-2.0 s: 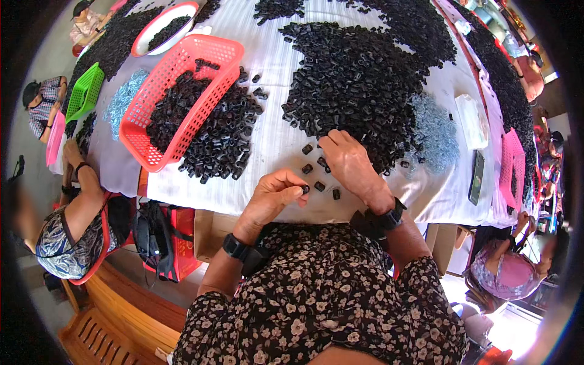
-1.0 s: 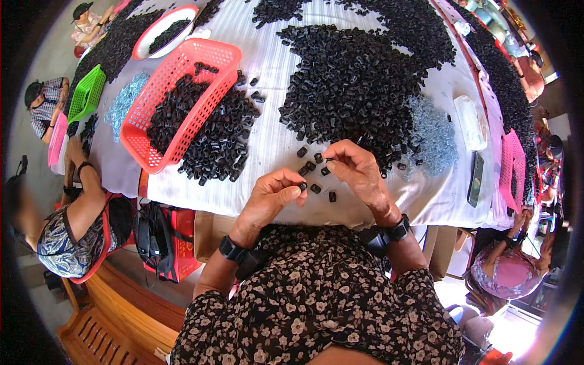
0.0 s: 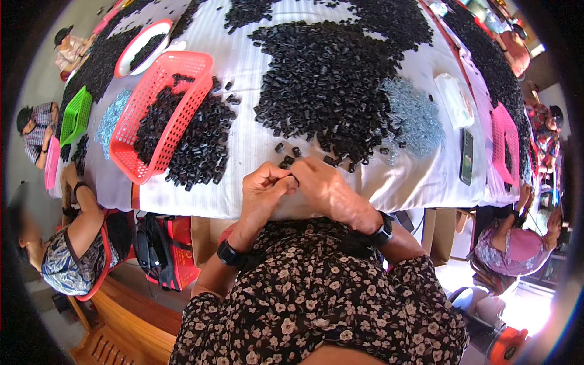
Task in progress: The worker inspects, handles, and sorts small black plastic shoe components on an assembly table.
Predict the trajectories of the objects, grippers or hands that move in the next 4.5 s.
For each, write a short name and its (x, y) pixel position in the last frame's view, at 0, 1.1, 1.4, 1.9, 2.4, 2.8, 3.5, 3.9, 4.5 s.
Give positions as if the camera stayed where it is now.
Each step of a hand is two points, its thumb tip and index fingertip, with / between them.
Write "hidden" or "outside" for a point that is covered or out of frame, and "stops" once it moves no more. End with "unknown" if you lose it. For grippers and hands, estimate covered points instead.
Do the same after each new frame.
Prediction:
black plastic shell: (292, 179) (277, 175) (279, 176) (281, 174) (280, 174) (281, 174) (282, 173) (286, 173) (291, 178)
small black plastic insert: hidden hidden hidden hidden hidden (292, 148) (302, 158) (295, 168) (293, 176)
left hand: (291, 180)/(291, 178) (270, 176)/(272, 174) (273, 176)/(275, 172) (275, 175)/(278, 171) (275, 175)/(277, 172) (275, 175)/(279, 171) (276, 176)/(279, 171) (280, 177)/(283, 172) (287, 181)/(289, 177)
right hand: (301, 184)/(296, 177) (328, 152)/(325, 147) (315, 150)/(311, 146) (314, 151)/(311, 149) (308, 156)/(311, 152) (304, 156)/(301, 150) (304, 165)/(298, 157) (303, 168)/(298, 163) (300, 173)/(300, 172)

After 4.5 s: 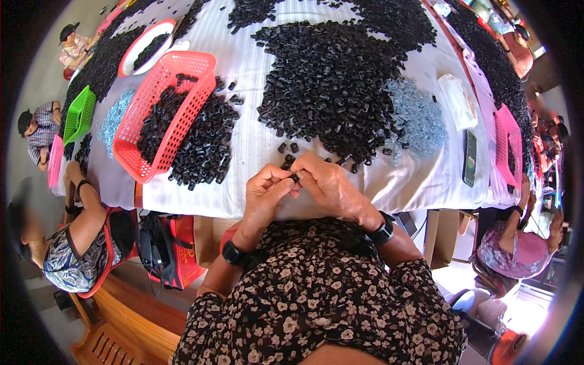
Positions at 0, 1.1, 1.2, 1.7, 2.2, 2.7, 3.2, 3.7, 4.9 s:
black plastic shell: (294, 178) hidden hidden hidden (280, 164) hidden hidden hidden hidden
tiny silvery-blue spring: hidden hidden hidden hidden hidden hidden hidden (371, 163) (339, 166)
left hand: (290, 181)/(292, 177) (290, 180)/(290, 182) (290, 180)/(289, 182) (289, 175)/(288, 180) (275, 165)/(276, 159) (168, 130)/(163, 126) (172, 127)/(166, 122) (316, 162)/(323, 156) (315, 176)/(317, 163)
right hand: (303, 173)/(303, 172) (298, 191)/(300, 183) (295, 193)/(298, 183) (289, 188)/(292, 178) (360, 173)/(358, 167) (378, 163)/(376, 157) (380, 162)/(384, 160) (376, 164)/(382, 162) (344, 169)/(345, 165)

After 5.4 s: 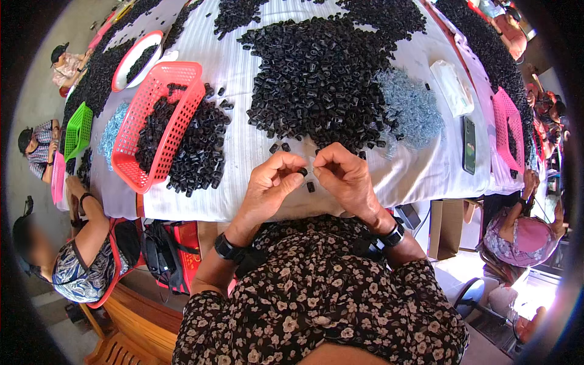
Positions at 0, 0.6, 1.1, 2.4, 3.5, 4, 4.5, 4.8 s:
black plastic shell: (302, 172) (303, 175) (306, 195) (311, 216) (298, 205) stops
left hand: (302, 177)/(305, 165) (296, 179)/(298, 170) (302, 195)/(301, 192) (308, 213)/(307, 211) (293, 204)/(294, 202) stops
right hand: (316, 170)/(319, 168) (314, 173)/(317, 172) (314, 195)/(317, 194) (314, 218)/(324, 216) (341, 158)/(333, 150) (332, 159)/(330, 155) (327, 159)/(323, 156) (324, 159)/(321, 155)

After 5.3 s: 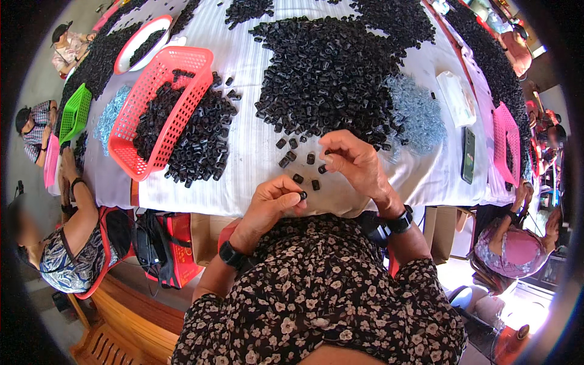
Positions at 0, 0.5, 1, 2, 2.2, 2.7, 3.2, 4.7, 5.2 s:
black plastic shell: (303, 195) (297, 179) (302, 177) hidden hidden (300, 171) hidden hidden hidden
small black plastic insert: (328, 151) (322, 163) (312, 173) hidden hidden hidden hidden hidden hidden
black plastic shell: (284, 162) (284, 162) (284, 162) (284, 162) (284, 162) (284, 162) (284, 162) (290, 169) (296, 180)
tiny silvery-blue spring: hidden hidden hidden hidden hidden hidden hidden (310, 166) (300, 176)
left hand: (296, 194)/(299, 193) (290, 181)/(293, 176) (297, 180)/(299, 174) (300, 178)/(296, 180) (297, 176)/(293, 181) (294, 171)/(294, 171) (187, 133)/(187, 120) (286, 170)/(292, 164) (291, 181)/(295, 174)
right hand: (329, 155)/(327, 148) (327, 163)/(320, 157) (317, 172)/(311, 166) (304, 188)/(302, 174) (302, 188)/(299, 174) (331, 182)/(334, 173) (393, 160)/(394, 161) (316, 167)/(317, 159) (312, 180)/(306, 174)

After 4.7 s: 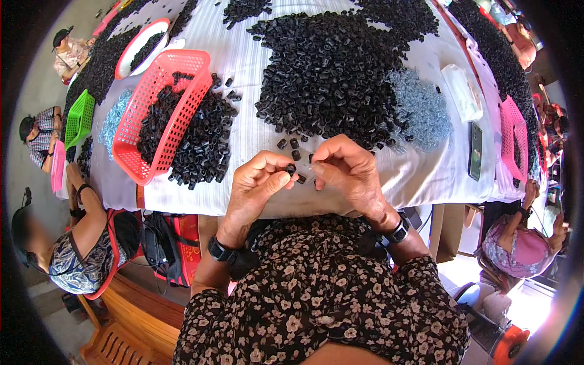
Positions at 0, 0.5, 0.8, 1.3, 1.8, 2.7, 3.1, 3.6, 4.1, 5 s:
black plastic shell: (290, 170) (297, 181) (303, 191) (302, 193) (301, 185) (297, 176) (298, 177) hidden hidden (285, 163)
tiny silvery-blue spring: (310, 167) (300, 177) hidden hidden hidden hidden hidden hidden hidden hidden
left hand: (286, 172)/(292, 164) (292, 182)/(296, 175) (300, 191)/(304, 187) (299, 193)/(304, 189) (298, 186)/(303, 185) (292, 178)/(296, 172) (295, 179)/(297, 175) (293, 176)/(292, 179) (289, 175)/(289, 176) (287, 171)/(285, 153)
right hand: (316, 168)/(317, 159) (313, 180)/(307, 175) (315, 188)/(311, 181) (309, 189)/(317, 186) (312, 144)/(311, 141) (310, 171)/(308, 165) (308, 177)/(307, 171) (294, 187)/(294, 175) (286, 184)/(289, 173) (380, 147)/(384, 139)

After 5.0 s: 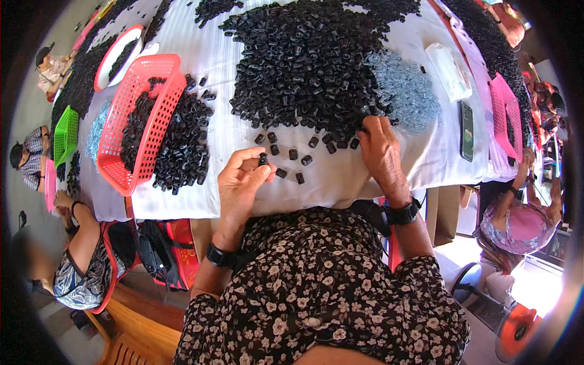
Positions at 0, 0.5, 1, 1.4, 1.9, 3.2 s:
black plastic shell: (259, 139) (259, 139) (259, 139) (258, 141) (254, 154) (256, 159)
left hand: (266, 167)/(263, 150) (144, 142)/(131, 137) (244, 142)/(240, 134) (260, 145)/(259, 137) (255, 160)/(252, 152) (257, 164)/(255, 156)
right hand: (363, 133)/(366, 125) (367, 132)/(369, 121) (376, 136)/(379, 132) (372, 145)/(374, 138) (375, 150)/(374, 144) (372, 144)/(372, 137)

